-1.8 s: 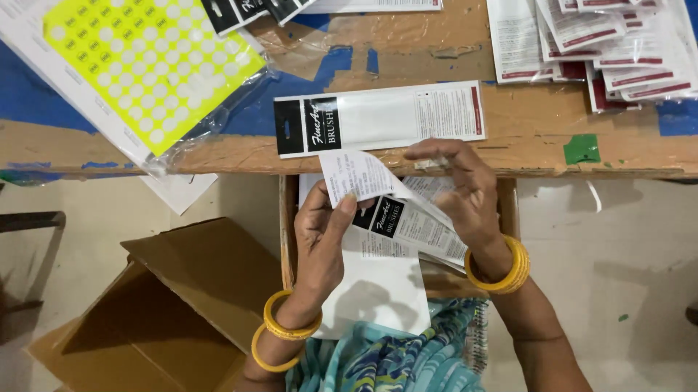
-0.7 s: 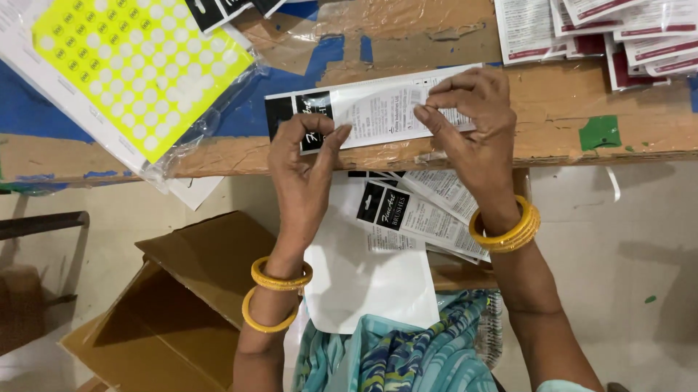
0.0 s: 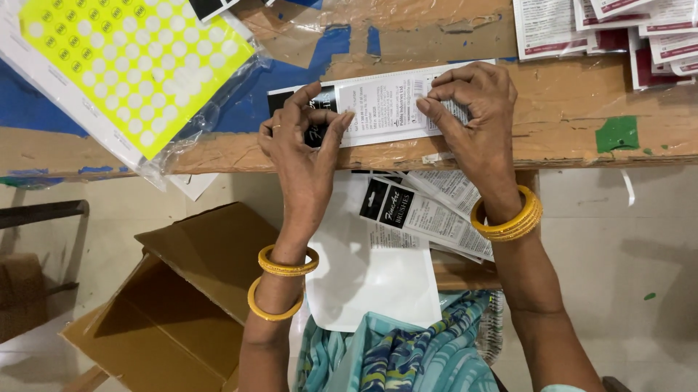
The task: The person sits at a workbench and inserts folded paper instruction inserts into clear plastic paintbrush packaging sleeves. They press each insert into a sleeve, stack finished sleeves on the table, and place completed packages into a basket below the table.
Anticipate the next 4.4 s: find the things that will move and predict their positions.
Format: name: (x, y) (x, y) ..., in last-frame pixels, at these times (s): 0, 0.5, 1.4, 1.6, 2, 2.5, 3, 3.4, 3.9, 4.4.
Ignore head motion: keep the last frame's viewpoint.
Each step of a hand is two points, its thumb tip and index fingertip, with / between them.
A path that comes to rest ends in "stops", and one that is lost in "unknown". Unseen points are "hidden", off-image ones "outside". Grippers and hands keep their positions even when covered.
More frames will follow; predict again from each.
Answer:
clear brush sleeve with black header: (382, 106) (380, 110) (386, 102) (399, 93) (385, 102) (392, 109) (379, 103) (389, 154) (430, 181) (430, 181)
white printed paper label: (384, 106) (386, 108) (384, 100) (397, 88) (378, 102) (372, 112) (354, 104) (393, 146) (437, 177) (437, 177)
large white label backing sheet: (369, 267) (369, 267) (369, 267) (369, 267) (369, 267) (369, 267) (369, 267) (369, 267) (359, 252) (360, 262)
left hand: (349, 118)/(318, 88) (345, 122)/(313, 89) (348, 110)/(293, 69) (398, 107)/(396, 74) (368, 147)/(365, 105) (360, 144)/(348, 100) (345, 150)/(336, 109) (279, 275)/(258, 261) (331, 312)/(350, 288) (345, 300)/(352, 275)
right hand: (417, 106)/(426, 103) (415, 108)/(425, 105) (424, 100)/(458, 66) (417, 104)/(435, 72) (420, 129)/(434, 104) (378, 180)/(425, 90) (359, 163)/(393, 71) (413, 190)/(406, 149) (405, 312)/(401, 273) (404, 296)/(393, 273)

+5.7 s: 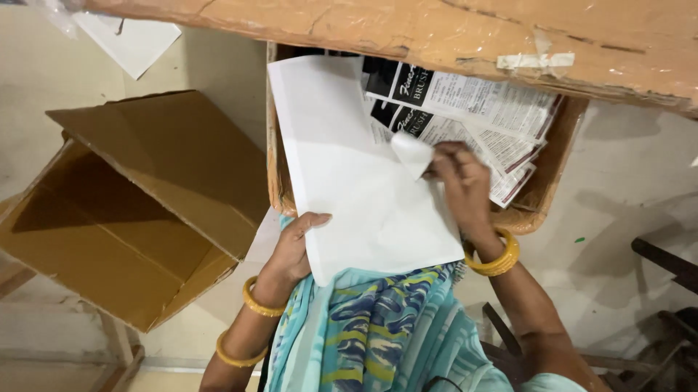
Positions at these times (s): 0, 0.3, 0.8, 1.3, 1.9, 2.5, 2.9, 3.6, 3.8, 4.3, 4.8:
white printed paper label: (409, 150) (522, 138) (374, 136) (368, 133) (378, 134) (386, 132) (392, 61) outside outside outside outside
left hand: (324, 217)/(341, 214) (314, 212)/(319, 198) (357, 191)/(358, 149) (342, 154)/(350, 134) (351, 148)/(361, 128) (354, 150)/(362, 131) (363, 95)/(368, 59) (424, 10)/outside outside outside outside
right hand: (435, 160)/(429, 157) (553, 151)/(544, 151) (394, 188)/(393, 169) outside outside outside outside outside outside outside outside

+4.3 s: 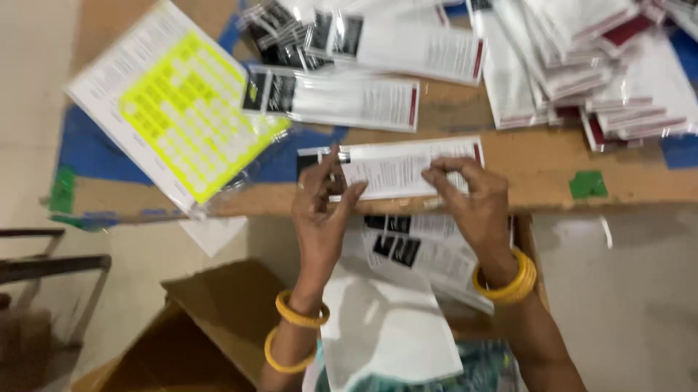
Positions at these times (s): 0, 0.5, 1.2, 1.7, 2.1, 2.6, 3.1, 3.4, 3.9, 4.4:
large white label backing sheet: (382, 316) (382, 316) (382, 316) (382, 316) (382, 316) (382, 316) (382, 316) (382, 316) (382, 316) (361, 303)
white printed paper label: (390, 175) (401, 167) (381, 163) (379, 168) (378, 166) (379, 169) (378, 169) (379, 173) (385, 178) (453, 235)
clear brush sleeve with black header: (390, 167) (390, 167) (378, 162) (375, 164) (370, 166) (371, 169) (374, 169) (378, 174) (383, 178) (451, 234)
left hand: (359, 193)/(343, 168) (362, 184)/(346, 163) (346, 170)/(301, 134) (347, 173)/(305, 139) (345, 174)/(306, 141) (346, 176)/(306, 143) (347, 176)/(309, 145) (363, 189)/(341, 148) (318, 218)/(315, 196) (321, 306)/(306, 286)
right hand: (428, 178)/(430, 170) (438, 172)/(445, 160) (413, 162)/(421, 159) (408, 164)/(414, 162) (405, 166)/(413, 165) (402, 167)/(412, 167) (402, 170)/(413, 167) (370, 187)/(396, 135) (380, 229)/(408, 158) (422, 295)/(422, 267)

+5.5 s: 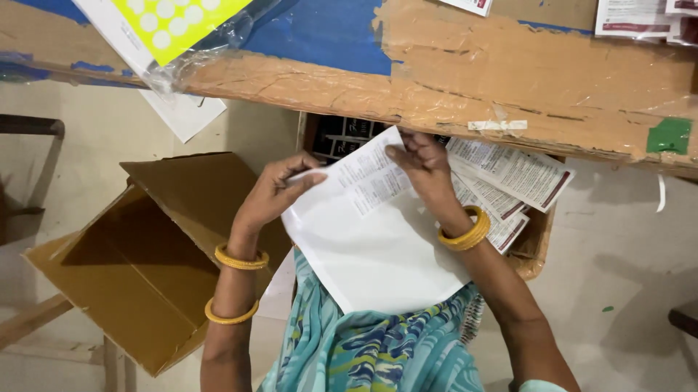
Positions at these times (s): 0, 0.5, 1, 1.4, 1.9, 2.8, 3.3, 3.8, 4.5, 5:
large white label backing sheet: (371, 223) (379, 235) (377, 238) (377, 241) (376, 244) (392, 215) stops
clear brush sleeve with black header: outside outside outside outside outside outside outside outside (450, 43) (450, 43)
white printed paper label: (365, 161) (381, 170) (383, 178) (382, 184) (381, 186) (500, 252) (496, 201) (533, 168) (440, 164) (473, 80)
left hand: (321, 180)/(320, 176) (383, 162)/(386, 155) (383, 165)/(387, 164) (382, 170)/(385, 172) (380, 172)/(386, 172) (444, 179)/(476, 164) (421, 48)/outside outside (400, 154)/(396, 134) (425, 76)/(409, 22)
right hand: (385, 157)/(389, 130) (399, 172)/(406, 158) (391, 175)/(399, 166) (390, 179)/(398, 169) (390, 180)/(398, 172) (552, 249)/(556, 246) (564, 203)/(577, 208) (582, 197)/(592, 201) (502, 161)/(529, 154) (529, 79)/(543, 77)

